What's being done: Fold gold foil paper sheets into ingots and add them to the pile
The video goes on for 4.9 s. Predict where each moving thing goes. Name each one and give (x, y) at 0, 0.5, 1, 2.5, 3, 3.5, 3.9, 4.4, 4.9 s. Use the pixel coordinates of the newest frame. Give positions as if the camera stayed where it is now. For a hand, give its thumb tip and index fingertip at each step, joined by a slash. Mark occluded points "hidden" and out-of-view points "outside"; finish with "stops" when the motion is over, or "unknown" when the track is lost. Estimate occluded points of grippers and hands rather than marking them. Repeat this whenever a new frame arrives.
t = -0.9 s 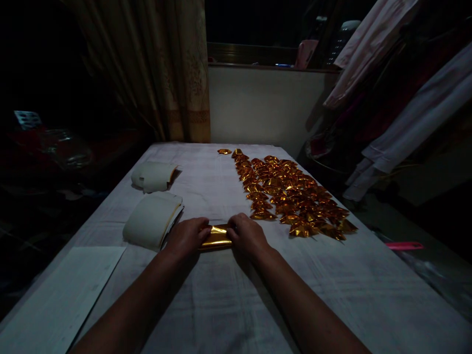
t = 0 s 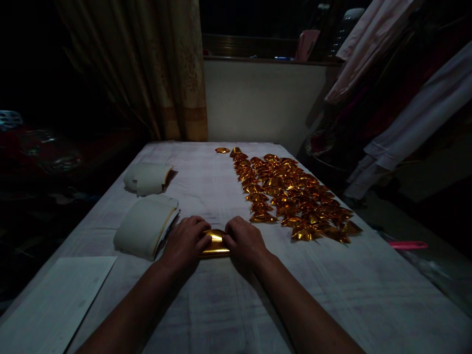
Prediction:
left hand: (208, 236)/(210, 231) (209, 229)/(206, 234) (209, 228)/(206, 234) (207, 229)/(209, 232) (208, 229)/(207, 236) (208, 230)/(208, 236) (207, 231)/(208, 234) (202, 230)/(203, 230) (222, 251)/(226, 239)
right hand: (226, 235)/(226, 234) (226, 227)/(225, 222) (226, 225)/(225, 228) (227, 227)/(228, 229) (226, 226)/(227, 229) (227, 227)/(227, 230) stops

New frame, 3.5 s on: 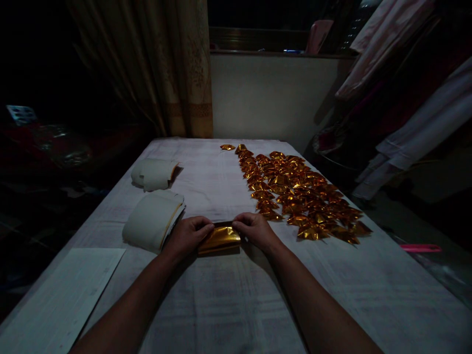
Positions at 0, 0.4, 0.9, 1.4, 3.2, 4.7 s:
left hand: (213, 225)/(213, 232) (212, 226)/(213, 230) (207, 225)/(208, 226) (227, 247)/(231, 235) (217, 242)/(220, 240) (202, 248)/(212, 237)
right hand: (232, 223)/(232, 226) (233, 225)/(230, 228) (233, 226)/(230, 229) (233, 226)/(230, 229) (237, 256)/(229, 253) (220, 259)/(213, 247)

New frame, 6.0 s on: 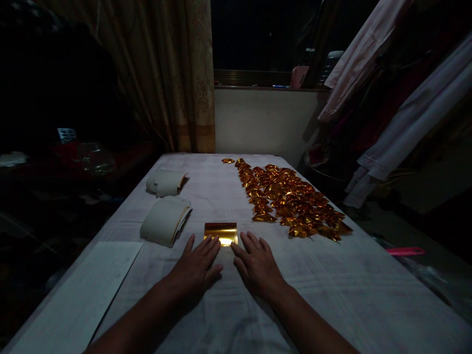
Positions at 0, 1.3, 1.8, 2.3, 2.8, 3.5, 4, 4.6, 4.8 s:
gold foil paper sheet: (221, 235) (222, 234) (223, 234) (224, 233) (224, 234) (224, 234) (224, 234) (220, 214) (220, 213)
left hand: (219, 267)/(224, 244) (170, 219)/(179, 204) (212, 246)/(215, 229) (221, 262)/(225, 243) (228, 264)/(228, 245) (212, 265)/(215, 245) (213, 261)/(216, 245) (213, 230)/(216, 228) (212, 229)/(217, 224)
right hand: (235, 259)/(230, 244) (236, 258)/(231, 243) (236, 258)/(232, 243) (226, 263)/(223, 243) (234, 260)/(234, 243) (234, 260)/(234, 243) (223, 261)/(219, 244) (224, 227)/(221, 222) (220, 231)/(216, 224)

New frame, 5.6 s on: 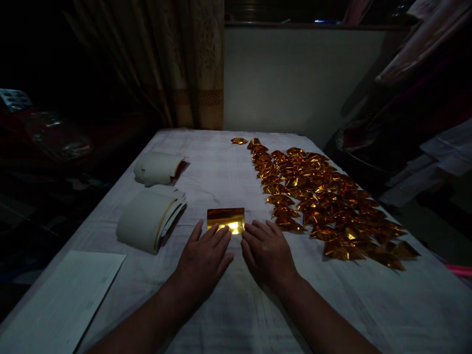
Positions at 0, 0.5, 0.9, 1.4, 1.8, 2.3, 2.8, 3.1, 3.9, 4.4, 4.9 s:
left hand: (233, 253)/(234, 235) (227, 249)/(226, 235) (224, 248)/(226, 242) (222, 243)/(225, 242) (221, 240)/(220, 240) (215, 237)/(216, 240) (213, 230)/(209, 238) (213, 233)/(211, 236) (232, 261)/(238, 241) (232, 268)/(237, 241) (235, 275)/(238, 244)
right hand: (244, 239)/(238, 233) (244, 239)/(239, 235) (243, 241)/(238, 236) (241, 239)/(234, 231) (239, 240)/(234, 233) (242, 237)/(236, 232) (249, 231)/(246, 234) (247, 231)/(246, 235) stops

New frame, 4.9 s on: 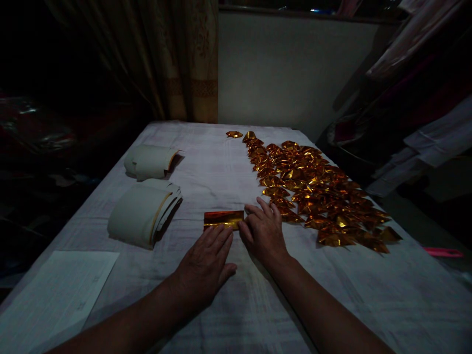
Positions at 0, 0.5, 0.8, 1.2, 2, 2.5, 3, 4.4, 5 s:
left hand: (234, 265)/(235, 236) (235, 267)/(234, 236) (235, 267)/(236, 236) (235, 267)/(235, 236) (238, 263)/(237, 232) (223, 264)/(222, 234) (212, 260)/(211, 233) (211, 252)/(202, 230) (211, 252)/(208, 230)
right hand: (242, 220)/(242, 225) (242, 220)/(242, 225) (242, 220)/(242, 221) (239, 226)/(235, 221) (238, 243)/(242, 221) (238, 243)/(242, 221) (232, 246)/(231, 220) (221, 255)/(226, 229) (216, 252)/(217, 228)

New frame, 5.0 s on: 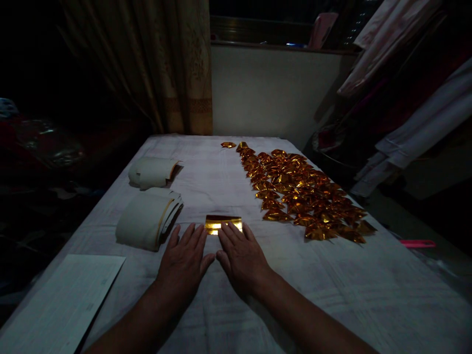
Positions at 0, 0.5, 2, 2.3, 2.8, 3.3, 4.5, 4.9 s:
gold foil paper sheet: (223, 225) (224, 224) (224, 225) (224, 225) (225, 219) (223, 217) (231, 242) (232, 238)
left hand: (211, 252)/(208, 232) (230, 259)/(229, 234) (210, 240)/(214, 233) (210, 241)/(214, 232) (214, 243)/(216, 236) (222, 249)/(221, 230) (217, 257)/(222, 256) (219, 249)/(218, 253)
right hand: (216, 251)/(216, 230) (233, 251)/(237, 229) (243, 230)/(240, 218) (240, 229)/(238, 221) (241, 230)/(240, 225) (234, 247)/(220, 230) (243, 256)/(236, 256) (248, 248)/(244, 251)

